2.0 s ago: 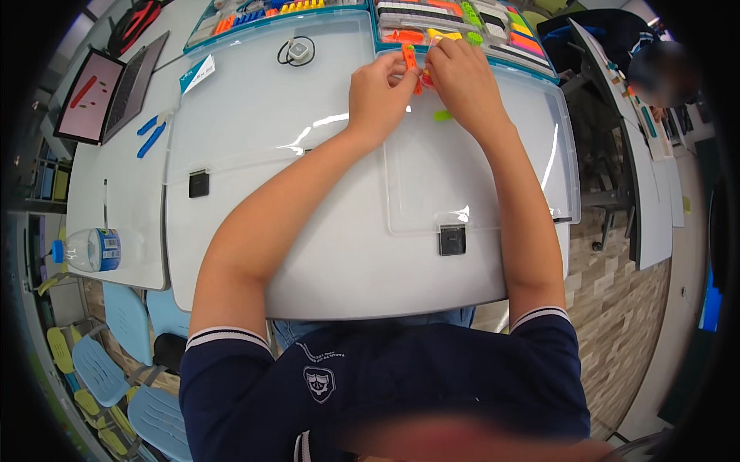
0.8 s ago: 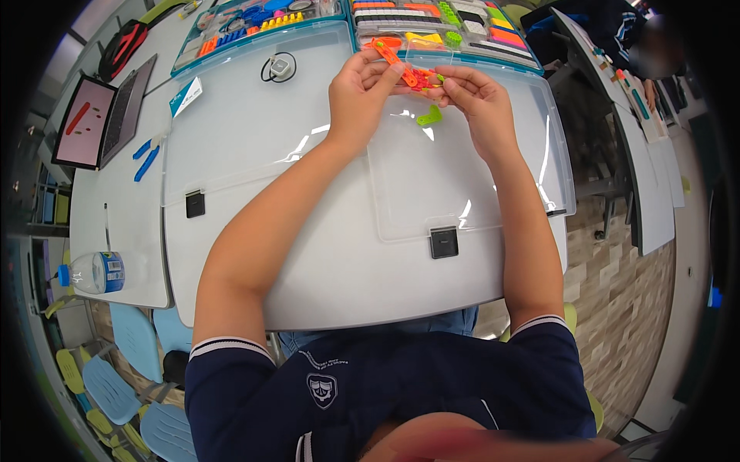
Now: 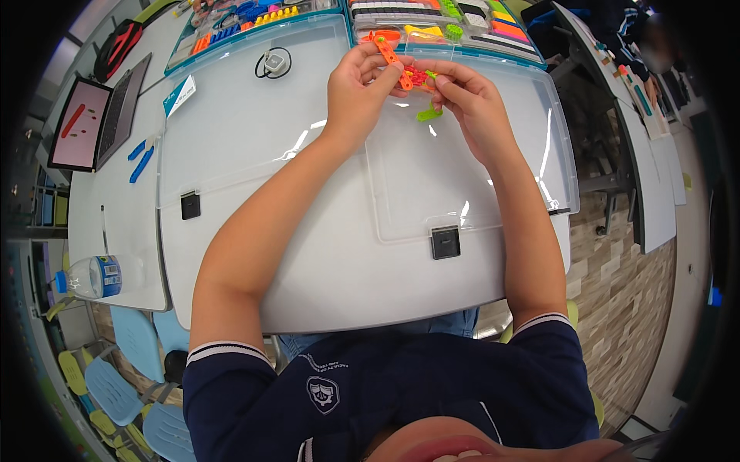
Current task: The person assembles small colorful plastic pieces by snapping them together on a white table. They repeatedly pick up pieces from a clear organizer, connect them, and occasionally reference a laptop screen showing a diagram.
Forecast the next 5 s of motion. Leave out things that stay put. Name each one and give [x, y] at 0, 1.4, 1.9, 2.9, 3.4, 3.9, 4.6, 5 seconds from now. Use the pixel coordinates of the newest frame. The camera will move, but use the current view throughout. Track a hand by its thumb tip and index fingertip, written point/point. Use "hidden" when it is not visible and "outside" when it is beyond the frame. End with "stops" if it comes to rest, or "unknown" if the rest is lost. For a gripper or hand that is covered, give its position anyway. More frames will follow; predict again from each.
orange plastic beam with holes: [392, 60] [423, 73] [427, 95] [428, 83] [431, 77] [431, 75] [433, 76] [422, 87]
left hand: [401, 63]/[391, 45] [430, 93]/[419, 68] [439, 97]/[430, 76] [429, 95]/[413, 104] [430, 90]/[411, 97] [431, 86]/[414, 99] [433, 81]/[437, 106] [422, 75]/[435, 78]
right hand: [436, 79]/[419, 67] [445, 68]/[437, 60] [441, 74]/[437, 72] [438, 92]/[435, 84] [435, 91]/[435, 84] [437, 88]/[437, 81] [442, 86]/[443, 81] [457, 73]/[447, 67]

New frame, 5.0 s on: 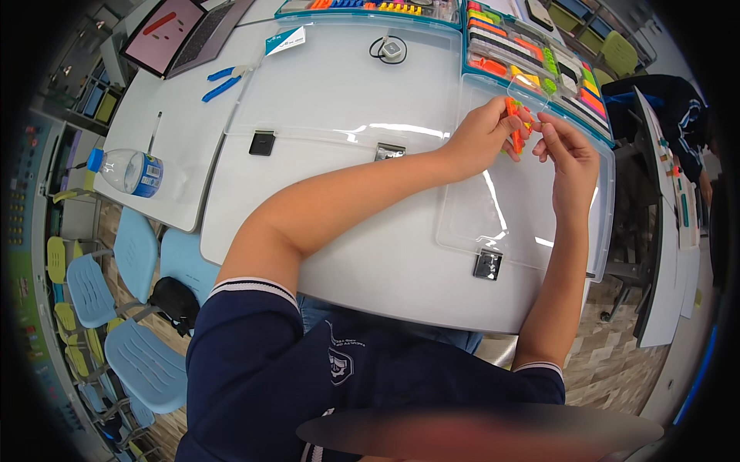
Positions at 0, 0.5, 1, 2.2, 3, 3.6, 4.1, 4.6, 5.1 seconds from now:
orange plastic beam with holes: [513, 125] [511, 109] [511, 106] [516, 114] [526, 106] [523, 108] [520, 110] [519, 109] [518, 100]
small green connector pin: hidden [510, 85] [508, 79] [512, 95] [533, 89] hidden hidden hidden hidden
small green connector pin: hidden [533, 125] [525, 130] [563, 124] [551, 120] [529, 125] [524, 128] [524, 130] [532, 118]
left hand: [518, 114]/[526, 121] [512, 121]/[522, 111] [513, 116]/[522, 108] [535, 131]/[534, 125] [529, 127]/[527, 121] [523, 130]/[515, 132] [519, 133]/[519, 133] [513, 132]/[508, 129] [510, 116]/[512, 96]
right hand: [546, 124]/[539, 116] [543, 125]/[538, 123] [531, 125]/[530, 122] [572, 121]/[556, 113] [564, 118]/[558, 117] [539, 120]/[539, 124] [532, 122]/[535, 126] [532, 123]/[537, 127] [531, 132]/[535, 130]

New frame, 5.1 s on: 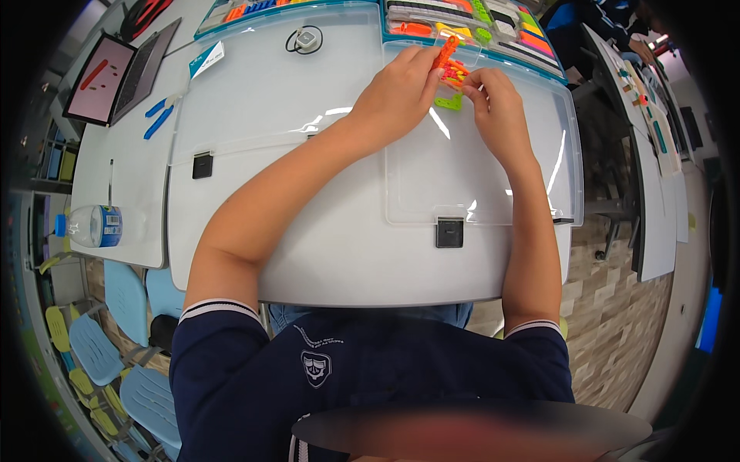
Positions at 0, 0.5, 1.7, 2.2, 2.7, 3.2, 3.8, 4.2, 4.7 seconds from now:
orange plastic beam with holes: [445, 55] [455, 63] [460, 71] [463, 73] [463, 74] [465, 74] [446, 73] stops
left hand: [440, 74]/[439, 53] [445, 80]/[449, 61] [458, 79]/[448, 88] [463, 82]/[453, 94] [460, 82]/[446, 100] [457, 86]/[448, 93] [452, 74]/[450, 72] stops
right hand: [469, 85]/[473, 82] [477, 70]/[474, 65] [469, 76]/[471, 76] [476, 78]/[477, 76] [478, 77]/[481, 74] [477, 79]/[479, 75] [477, 78]/[477, 74] [481, 76]/[476, 70] [468, 79]/[473, 73]

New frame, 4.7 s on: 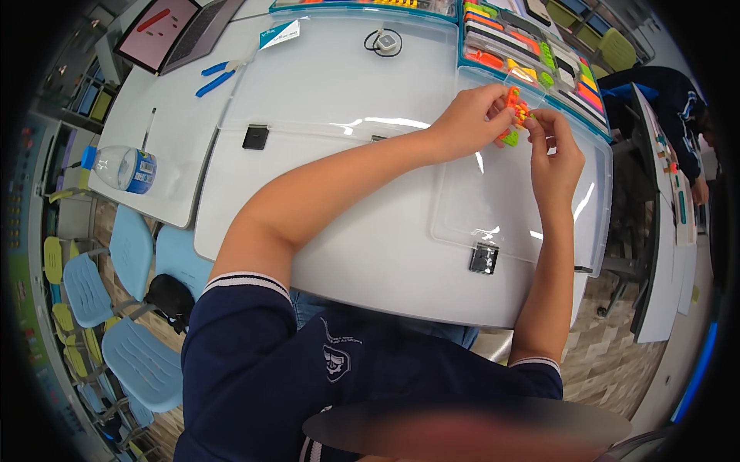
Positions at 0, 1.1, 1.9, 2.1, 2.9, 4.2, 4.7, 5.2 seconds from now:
orange plastic beam with holes: [509, 111] [515, 102] [519, 109] [522, 106] [506, 97] [501, 92] [503, 95] [500, 102]
small green connector pin: hidden hidden hidden [533, 103] hidden [522, 113] [516, 118] [516, 133]
left hand: [513, 114]/[516, 105] [515, 119]/[513, 93] [516, 123]/[525, 98] [514, 118]/[521, 94] [512, 101]/[504, 78] [508, 91]/[496, 72] [510, 93]/[501, 78] [506, 100]/[501, 89]
right hand: [530, 120]/[535, 115] [536, 115]/[532, 110] [536, 115]/[538, 111] [535, 114]/[538, 110] [525, 117]/[524, 103] [531, 118]/[526, 111] [524, 118]/[522, 117] [523, 123]/[523, 117]

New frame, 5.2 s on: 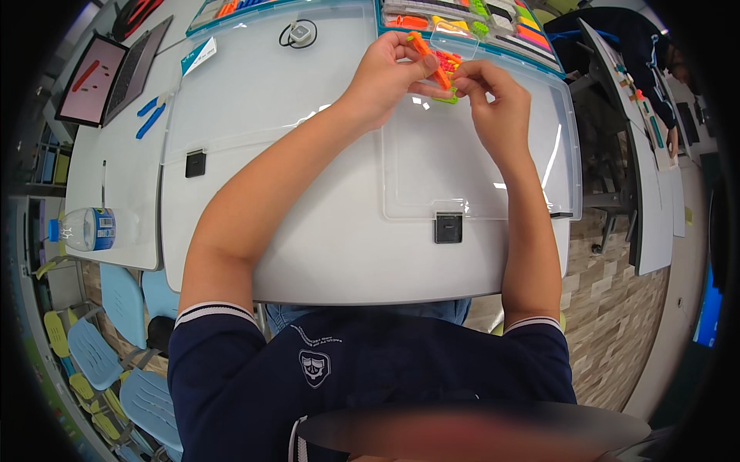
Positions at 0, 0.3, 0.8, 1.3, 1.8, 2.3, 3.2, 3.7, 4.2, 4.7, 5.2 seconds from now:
orange plastic beam with holes: [430, 61] [432, 58] [430, 54] [430, 54] [430, 49] [430, 53] [232, 153] [217, 198] [218, 204] stops
small green connector pin: [409, 39] [413, 33] [408, 35] [403, 37] [398, 39] [398, 40] [250, 139] [197, 196] [198, 203] stops
small green connector pin: [454, 89] [448, 76] [452, 71] [457, 66] [461, 61] [455, 77] hidden hidden [242, 206] stops
left hand: [434, 58]/[428, 48] [436, 54]/[432, 47] [438, 53]/[436, 37] [439, 57]/[430, 44] [436, 46]/[422, 39] [441, 58]/[423, 42] outside [118, 107]/[114, 99] [105, 123]/[102, 116] [98, 122]/[97, 115] [96, 124]/[93, 119]
right hand: [459, 77]/[458, 71] [455, 76]/[454, 72] [453, 74]/[454, 69] [453, 75]/[451, 67] [461, 68]/[464, 53] [461, 74]/[460, 66] [234, 160]/[239, 164] [223, 205]/[230, 198] [224, 211]/[230, 200] stops

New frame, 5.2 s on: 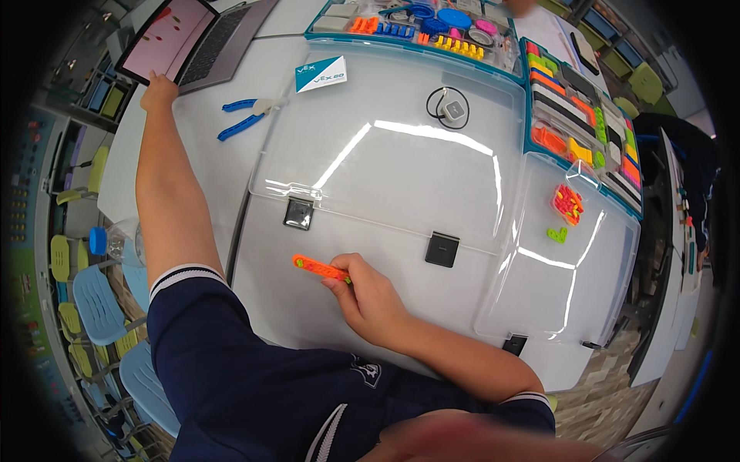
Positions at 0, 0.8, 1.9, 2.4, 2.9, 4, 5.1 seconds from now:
orange plastic beam with holes: [321, 269] [322, 274] [325, 260] [334, 236] [326, 258] [527, 215] [521, 212]
small green connector pin: [299, 262] [300, 266] [303, 250] [328, 219] [312, 242] [506, 194] [497, 202]
small green connector pin: [348, 281] [348, 284] [350, 272] hidden hidden [548, 227] [545, 217]
left hand: [163, 86]/[161, 78] [163, 92]/[162, 83] [195, 70]/[190, 60] [253, 54]/[241, 18] [396, 56]/[357, 5] [509, 216]/[505, 189] [499, 214]/[487, 202]
right hand: [327, 280]/[334, 267] [326, 284]/[334, 271] [330, 272]/[336, 262] [332, 256]/[336, 250] [333, 280]/[336, 260] [528, 229]/[539, 206] [540, 222]/[548, 222]

